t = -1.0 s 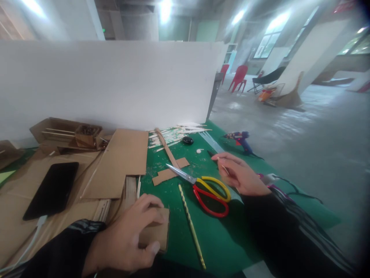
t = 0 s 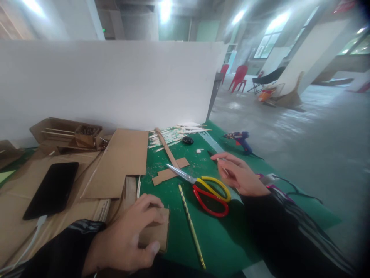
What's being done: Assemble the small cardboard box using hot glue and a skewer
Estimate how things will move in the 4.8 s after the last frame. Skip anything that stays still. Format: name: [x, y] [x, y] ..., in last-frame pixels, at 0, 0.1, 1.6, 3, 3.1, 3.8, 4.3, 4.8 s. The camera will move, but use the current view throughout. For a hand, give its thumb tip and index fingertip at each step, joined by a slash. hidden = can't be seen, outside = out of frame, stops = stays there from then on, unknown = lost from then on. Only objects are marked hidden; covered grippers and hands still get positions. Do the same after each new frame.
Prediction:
right hand: [217, 159]/[213, 160] [217, 159]/[213, 160] [217, 158]/[219, 169] [220, 160]/[218, 165] [219, 160]/[218, 165] [222, 164]/[219, 165] [223, 162]/[224, 168] [228, 155]/[222, 167]

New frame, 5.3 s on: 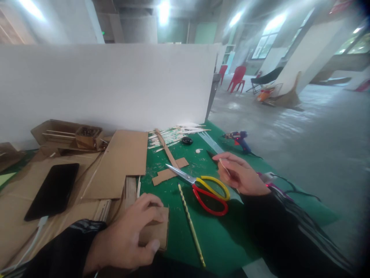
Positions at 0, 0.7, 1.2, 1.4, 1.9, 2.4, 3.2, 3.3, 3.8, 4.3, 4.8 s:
thin wooden skewer: [226, 169] [228, 172] [227, 172] [226, 173] [224, 173] stops
left hand: [151, 244]/[165, 222] [151, 243]/[164, 222] [152, 242]/[165, 221] [151, 243]/[164, 222] [151, 242]/[165, 222] [153, 242]/[165, 221] [152, 243]/[165, 222] [152, 242]/[165, 221] [151, 242]/[164, 221] [152, 243]/[166, 221] [155, 260]/[167, 214]
right hand: [220, 160]/[214, 160] [228, 165]/[224, 167] [223, 167]/[213, 163] [222, 169]/[214, 166] [222, 171]/[212, 167] [221, 175]/[206, 164] [220, 173]/[206, 165] stops

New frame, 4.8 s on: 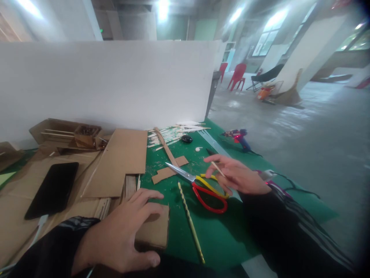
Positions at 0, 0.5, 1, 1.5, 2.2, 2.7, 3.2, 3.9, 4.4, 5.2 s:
small cardboard box: [153, 227] [152, 213] [151, 203] stops
thin wooden skewer: [221, 172] [221, 172] [221, 174] [214, 199] [193, 186] [200, 181] [198, 185] [198, 187] [197, 186] [192, 198]
left hand: [154, 257]/[166, 212] [149, 232]/[157, 199] [150, 224]/[151, 186] [161, 202]/[166, 175] [170, 188]/[171, 193] [158, 172]/[157, 186] [163, 178]/[161, 185] [172, 186]/[166, 191] [164, 176]/[159, 184] [160, 175]/[154, 182]
right hand: [218, 169]/[206, 161] [218, 169]/[206, 161] [219, 172]/[206, 164] [207, 181]/[191, 171] [181, 172]/[171, 168] [187, 164]/[178, 160] [187, 163]/[179, 157] [191, 166]/[182, 160] [193, 169]/[182, 164] [178, 222]/[155, 222]

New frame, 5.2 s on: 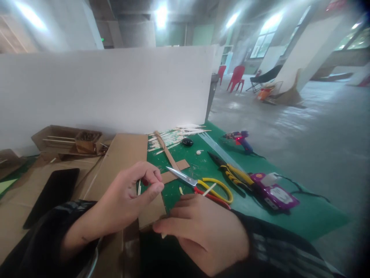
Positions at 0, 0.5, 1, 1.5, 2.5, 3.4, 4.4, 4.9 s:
thin wooden skewer: [192, 206] [204, 186] [210, 181] [212, 179] [201, 179] [200, 179] [204, 177] [205, 177]
left hand: [158, 182]/[152, 190] [162, 197]/[156, 203] [157, 218]/[148, 226] [163, 243]/[158, 254] [165, 197]/[169, 200] [152, 181]/[151, 196] [164, 188]/[164, 192] [169, 195]/[171, 196]
right hand: [178, 232]/[154, 233] [173, 208]/[165, 203] [178, 196]/[165, 188] [177, 194]/[164, 187] [156, 209]/[159, 211] [158, 205]/[158, 203] [168, 199]/[165, 200] [171, 199]/[172, 202]

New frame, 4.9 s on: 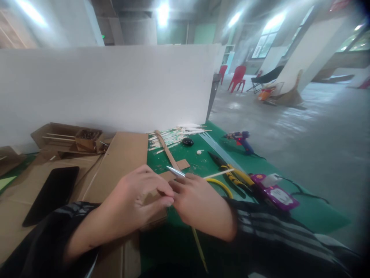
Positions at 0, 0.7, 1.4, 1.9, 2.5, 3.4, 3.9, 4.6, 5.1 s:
thin wooden skewer: [207, 178] [207, 179] [187, 180] [191, 182] [188, 190] [187, 181] [186, 179] [186, 179] [203, 189]
left hand: [171, 195]/[173, 197] [156, 185]/[155, 197] [166, 184]/[169, 181] [166, 183]/[173, 179] [168, 185]/[176, 178] [129, 150]/[124, 150] [97, 128]/[88, 131] [125, 148]/[118, 148] [169, 192]/[168, 190]
right hand: [172, 199]/[173, 202] [172, 195]/[165, 194] [176, 176]/[168, 175] [180, 182]/[174, 181] [178, 190]/[168, 191] [177, 179]/[168, 174] [176, 177]/[168, 172] [180, 178]/[169, 176] [175, 192]/[176, 196]

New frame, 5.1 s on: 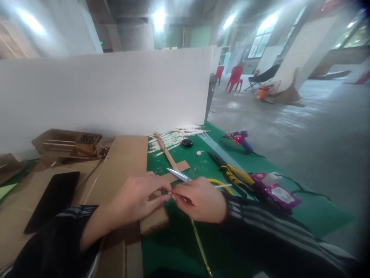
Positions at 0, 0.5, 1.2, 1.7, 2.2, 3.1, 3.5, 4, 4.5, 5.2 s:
thin wooden skewer: [201, 190] [199, 190] [195, 182] [195, 183] [196, 186] stops
left hand: [168, 194]/[167, 192] [165, 195]/[166, 197] [161, 190]/[161, 194] [162, 193]/[162, 199] [164, 198]/[165, 198] [165, 197]/[163, 202] [166, 195]/[167, 198] [162, 193]/[164, 195] [161, 188]/[160, 195] [167, 192]/[170, 191]
right hand: [174, 194]/[175, 198] [173, 195]/[174, 199] [176, 186]/[178, 188] [177, 188]/[178, 192] [179, 191]/[179, 194] [179, 193]/[180, 196] [181, 190]/[180, 193] [177, 188]/[178, 189] [177, 187]/[178, 189] [180, 188]/[180, 192]

